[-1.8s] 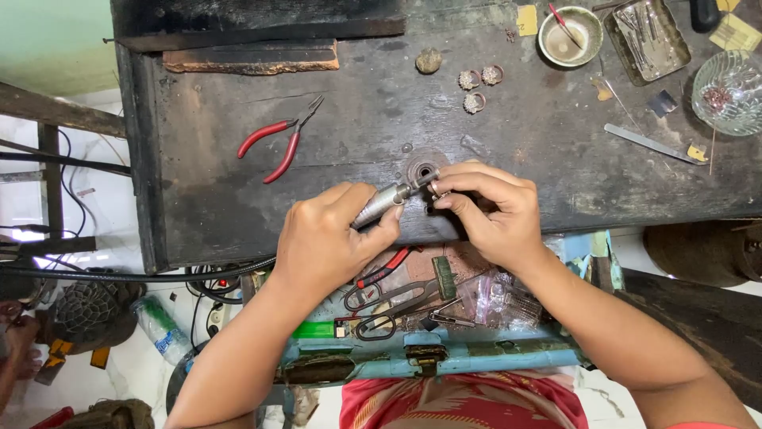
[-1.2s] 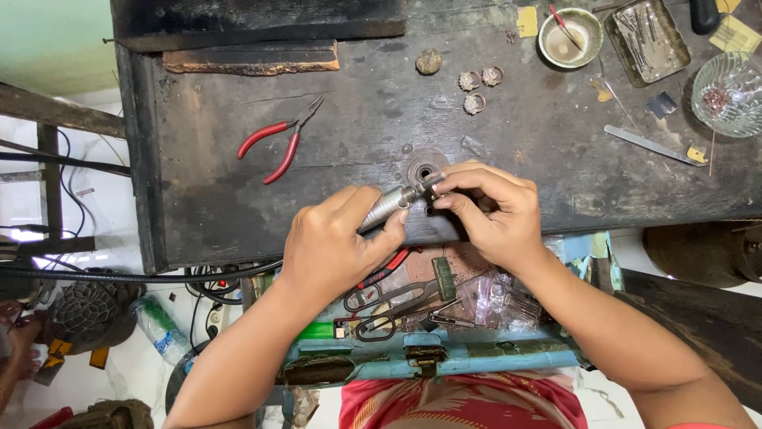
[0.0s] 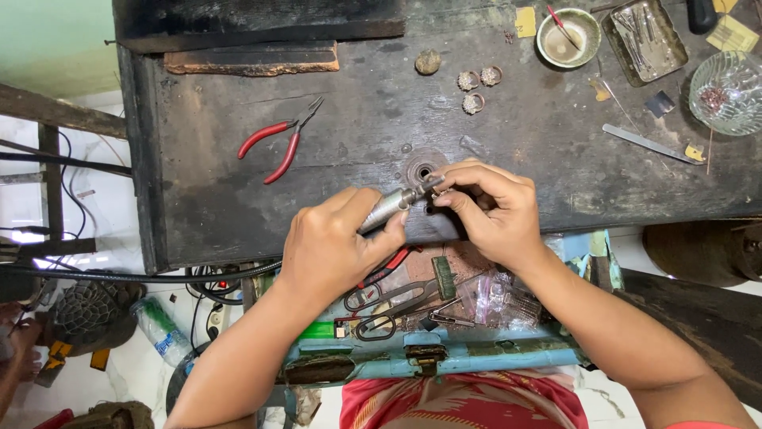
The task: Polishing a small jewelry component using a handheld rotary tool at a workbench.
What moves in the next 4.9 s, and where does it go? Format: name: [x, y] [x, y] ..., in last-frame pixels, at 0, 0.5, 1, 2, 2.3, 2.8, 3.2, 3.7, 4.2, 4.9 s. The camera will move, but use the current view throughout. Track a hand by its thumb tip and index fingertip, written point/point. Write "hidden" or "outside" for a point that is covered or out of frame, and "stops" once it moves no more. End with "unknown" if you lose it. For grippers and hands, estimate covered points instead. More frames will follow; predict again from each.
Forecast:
silver rotary tool handpiece: [386, 207] [364, 190] [380, 201] [384, 209] [381, 205] [379, 204] [380, 206] [375, 199] [389, 211] [385, 205]
left hand: [404, 219]/[380, 214] [382, 192]/[359, 194] [397, 208]/[374, 206] [401, 217]/[376, 214] [401, 215]/[374, 212] [397, 212]/[371, 211] [400, 214]/[375, 211] [395, 206]/[371, 203] [406, 219]/[380, 218] [403, 212]/[378, 209]

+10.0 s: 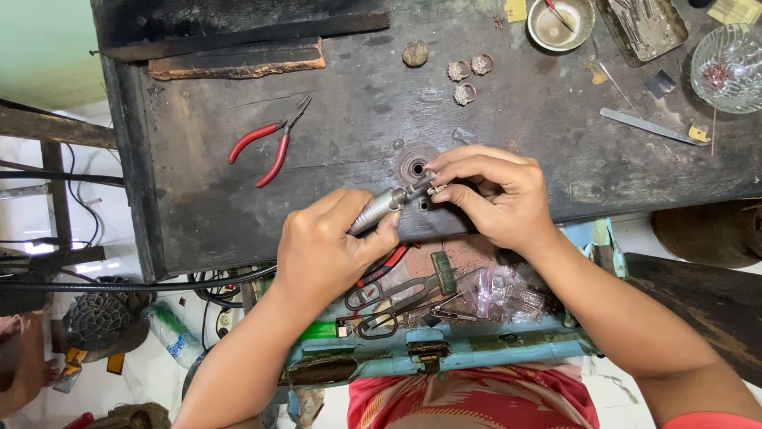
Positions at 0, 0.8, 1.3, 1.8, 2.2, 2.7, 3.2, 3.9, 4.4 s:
silver rotary tool handpiece: [377, 209] [377, 208] [379, 210] [366, 198] [374, 203] [365, 197] [381, 203] [384, 205] [387, 207]
ornate metal cluster ring: [435, 186] [437, 185] [437, 185] [436, 182] [435, 183] [446, 164] [448, 164] [443, 175] [442, 177]
left hand: [398, 217]/[371, 216] [397, 215]/[372, 215] [400, 217]/[373, 217] [388, 204]/[360, 203] [393, 211]/[368, 213] [384, 204]/[364, 195] [393, 212]/[376, 202] [397, 216]/[376, 209] [403, 218]/[377, 211]
right hand: [428, 184]/[432, 183] [428, 188]/[436, 181] [426, 188]/[436, 179] [430, 187]/[436, 177] [433, 190]/[438, 184] [451, 169]/[451, 151] [462, 160]/[450, 145] [456, 162]/[439, 166] [448, 164]/[432, 164]

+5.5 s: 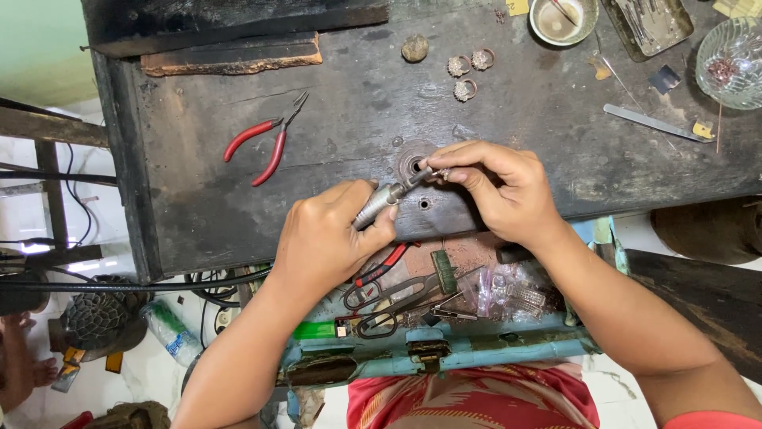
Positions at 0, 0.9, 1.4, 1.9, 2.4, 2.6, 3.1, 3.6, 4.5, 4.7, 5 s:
left hand: [393, 213]/[372, 205] [385, 199]/[361, 209] [383, 197]/[361, 205] [383, 197]/[360, 207] [388, 203]/[367, 206] [396, 211]/[377, 208] [399, 213]/[381, 202] [400, 213]/[382, 202] [403, 217]/[383, 205] [400, 212]/[379, 203] [400, 210]/[379, 202]
right hand: [451, 167]/[435, 164] [457, 172]/[464, 141] [444, 187]/[465, 141] [434, 187]/[456, 151] [441, 179]/[450, 145] [441, 176]/[448, 148] [441, 177]/[449, 158] [442, 180]/[452, 161] stops

